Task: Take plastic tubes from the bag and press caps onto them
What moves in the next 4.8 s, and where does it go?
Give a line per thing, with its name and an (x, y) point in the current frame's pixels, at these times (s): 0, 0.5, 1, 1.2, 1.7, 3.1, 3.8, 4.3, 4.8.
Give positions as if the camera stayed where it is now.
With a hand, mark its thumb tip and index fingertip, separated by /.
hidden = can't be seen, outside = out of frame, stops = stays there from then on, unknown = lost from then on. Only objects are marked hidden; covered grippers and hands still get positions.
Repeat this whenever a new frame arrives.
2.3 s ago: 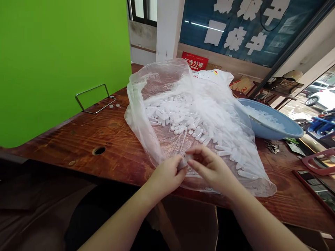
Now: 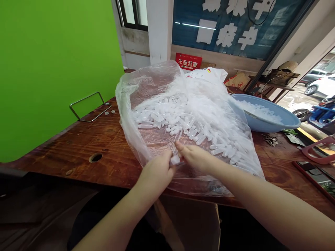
translucent plastic tube: (173, 161) (171, 163) (167, 165) (162, 172) (178, 188) (178, 196) (148, 196) hidden hidden
small white plastic cap: (176, 160) (173, 162) (171, 164) (157, 166) (173, 179) (169, 188) (142, 195) hidden hidden
translucent plastic tube: hidden (149, 126) (175, 152) (174, 164) (188, 179) (187, 186) (162, 188) hidden hidden
small white plastic cap: hidden hidden hidden (190, 163) (201, 183) (202, 193) (178, 192) hidden hidden
left hand: (171, 159)/(172, 157) (143, 127)/(147, 126) (172, 159)/(177, 147) (178, 162)/(174, 158) (193, 177)/(186, 174) (189, 181)/(183, 180) (169, 182)/(165, 182) (148, 116)/(145, 116) (161, 129)/(160, 122)
right hand: (175, 143)/(180, 158) (172, 135)/(171, 131) (189, 148)/(183, 145) (191, 165)/(186, 157) (207, 195)/(205, 186) (203, 179)/(204, 204) (186, 168)/(191, 181) (181, 143)/(180, 141) (190, 177)/(187, 167)

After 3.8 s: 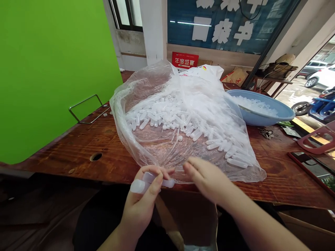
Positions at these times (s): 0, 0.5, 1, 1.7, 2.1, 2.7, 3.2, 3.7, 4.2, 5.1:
translucent plastic tube: (142, 188) hidden hidden (178, 178) (175, 182) (172, 189) (167, 186) (165, 214) hidden hidden
small white plastic cap: (137, 186) hidden hidden (171, 171) (169, 174) (165, 181) (159, 177) (163, 216) hidden hidden
translucent plastic tube: (156, 180) hidden hidden (188, 184) (186, 186) (185, 193) (179, 191) hidden hidden hidden
small white plastic cap: (171, 183) hidden hidden (192, 187) (192, 190) (191, 197) (185, 195) hidden hidden hidden
translucent plastic tube: hidden hidden hidden (194, 175) (193, 178) (188, 184) (184, 184) (181, 204) hidden hidden
small white plastic cap: (180, 138) hidden hidden (203, 180) (203, 184) (200, 192) (195, 192) (188, 208) hidden hidden
left hand: (162, 174)/(159, 175) (144, 115)/(141, 116) (157, 128)/(156, 121) (193, 168)/(180, 168) (189, 172)/(179, 173) (189, 177)/(178, 180) (183, 174)/(169, 178) (181, 203)/(178, 207) (192, 229)/(193, 196) (162, 126)/(160, 123)
right hand: (180, 162)/(186, 174) (177, 140)/(177, 138) (186, 171)/(182, 162) (203, 180)/(197, 182) (203, 178)/(195, 188) (195, 191)/(203, 207) (192, 193)/(190, 199) (196, 160)/(197, 171) (179, 130)/(183, 127) (201, 174)/(195, 163)

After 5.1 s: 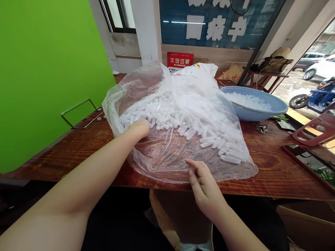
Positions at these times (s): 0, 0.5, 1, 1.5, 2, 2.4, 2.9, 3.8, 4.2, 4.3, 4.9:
translucent plastic tube: hidden (177, 171) (177, 178) (180, 183) (178, 182) (186, 179) (190, 184) (190, 197) (187, 194) (190, 206) hidden
small white plastic cap: hidden (189, 175) (188, 185) (190, 189) (187, 187) (198, 179) (194, 176) (193, 180) (191, 183) (197, 200) hidden
translucent plastic tube: hidden (162, 164) (160, 175) (159, 180) (157, 180) (165, 179) (176, 190) (177, 192) (176, 195) (179, 206) (176, 205)
left hand: (155, 127)/(153, 124) (174, 159)/(169, 160) (171, 168)/(167, 169) (171, 170)/(166, 171) (169, 172)/(165, 172) (178, 174)/(178, 175) (193, 191)/(193, 196) (193, 193)/(195, 195) (192, 198)/(193, 199) (193, 212)/(192, 214) (177, 199)/(176, 215)
right hand: (191, 173)/(185, 162) (193, 181)/(186, 172) (188, 190)/(184, 183) (190, 186)/(184, 183) (181, 191)/(180, 192) (193, 179)/(191, 186) (193, 190)/(196, 173) (185, 211)/(194, 175) (194, 224)/(197, 172) (203, 194)/(200, 165) (175, 127)/(175, 125)

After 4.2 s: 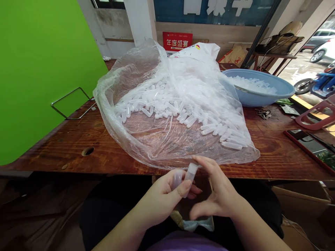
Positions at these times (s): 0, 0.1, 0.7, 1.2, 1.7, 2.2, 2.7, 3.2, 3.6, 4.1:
translucent plastic tube: (189, 179) (192, 190) hidden hidden hidden hidden hidden hidden hidden hidden
small white plastic cap: (193, 169) (199, 184) hidden hidden hidden hidden hidden hidden hidden hidden
translucent plastic tube: (177, 180) (181, 190) (178, 190) (175, 189) (187, 189) (188, 195) (190, 196) (193, 202) (198, 204) (184, 184)
small white plastic cap: hidden hidden hidden hidden (201, 188) (200, 193) (200, 197) (195, 191) (192, 188) (189, 185)
left hand: (194, 183)/(195, 184) (194, 195)/(193, 197) (179, 184)/(178, 198) (176, 184)/(175, 182) (190, 189)/(192, 191) (189, 202)/(193, 203) (188, 199)/(190, 198) (189, 205)/(192, 203) (195, 208)/(194, 208) (181, 191)/(182, 182)
right hand: (196, 206)/(199, 158) (205, 178)/(202, 151) (174, 114)/(174, 113) (181, 142)/(179, 135) (210, 197)/(199, 188) (202, 199)/(192, 192) (200, 201)/(196, 193) (200, 196)/(202, 209) (201, 190)/(207, 209) (204, 185)/(204, 190)

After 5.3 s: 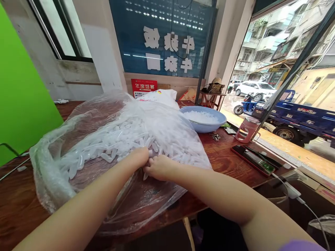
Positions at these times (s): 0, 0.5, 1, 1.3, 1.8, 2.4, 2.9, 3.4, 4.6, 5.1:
pair of capped plastic tubes: hidden (133, 176) (142, 181) (134, 179) outside hidden hidden hidden hidden hidden
translucent plastic tube: hidden hidden hidden (148, 173) (176, 207) (171, 243) (135, 242) outside outside outside
left hand: (155, 152)/(153, 151) (131, 181)/(133, 181) (138, 185)/(141, 183) (144, 178)/(145, 171) outside outside/(168, 235) (139, 250)/(146, 243) outside outside outside
right hand: (148, 171)/(148, 170) (152, 173)/(147, 171) (151, 180)/(149, 177) (149, 183)/(147, 166) (160, 213)/(158, 199) (174, 217)/(171, 226) (138, 183)/(139, 182) (133, 161)/(131, 158) outside outside

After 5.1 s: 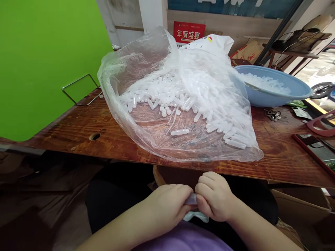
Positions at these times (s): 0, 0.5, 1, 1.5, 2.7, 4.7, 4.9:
translucent plastic tube: (180, 132) (180, 132) (180, 132) (180, 138) (182, 195) hidden hidden
translucent plastic tube: hidden hidden hidden hidden hidden (185, 134) (190, 145)
left hand: (189, 199)/(186, 204) (198, 212)/(194, 215) (198, 196)/(193, 191) (171, 137)/(175, 137) (173, 206)/(177, 209) (167, 114)/(161, 114) (167, 119)/(163, 119)
right hand: (193, 192)/(195, 198) (199, 195)/(200, 205) (193, 133)/(191, 134) (174, 117)/(173, 118) (191, 206)/(182, 199) (188, 137)/(185, 130) (194, 149)/(189, 142)

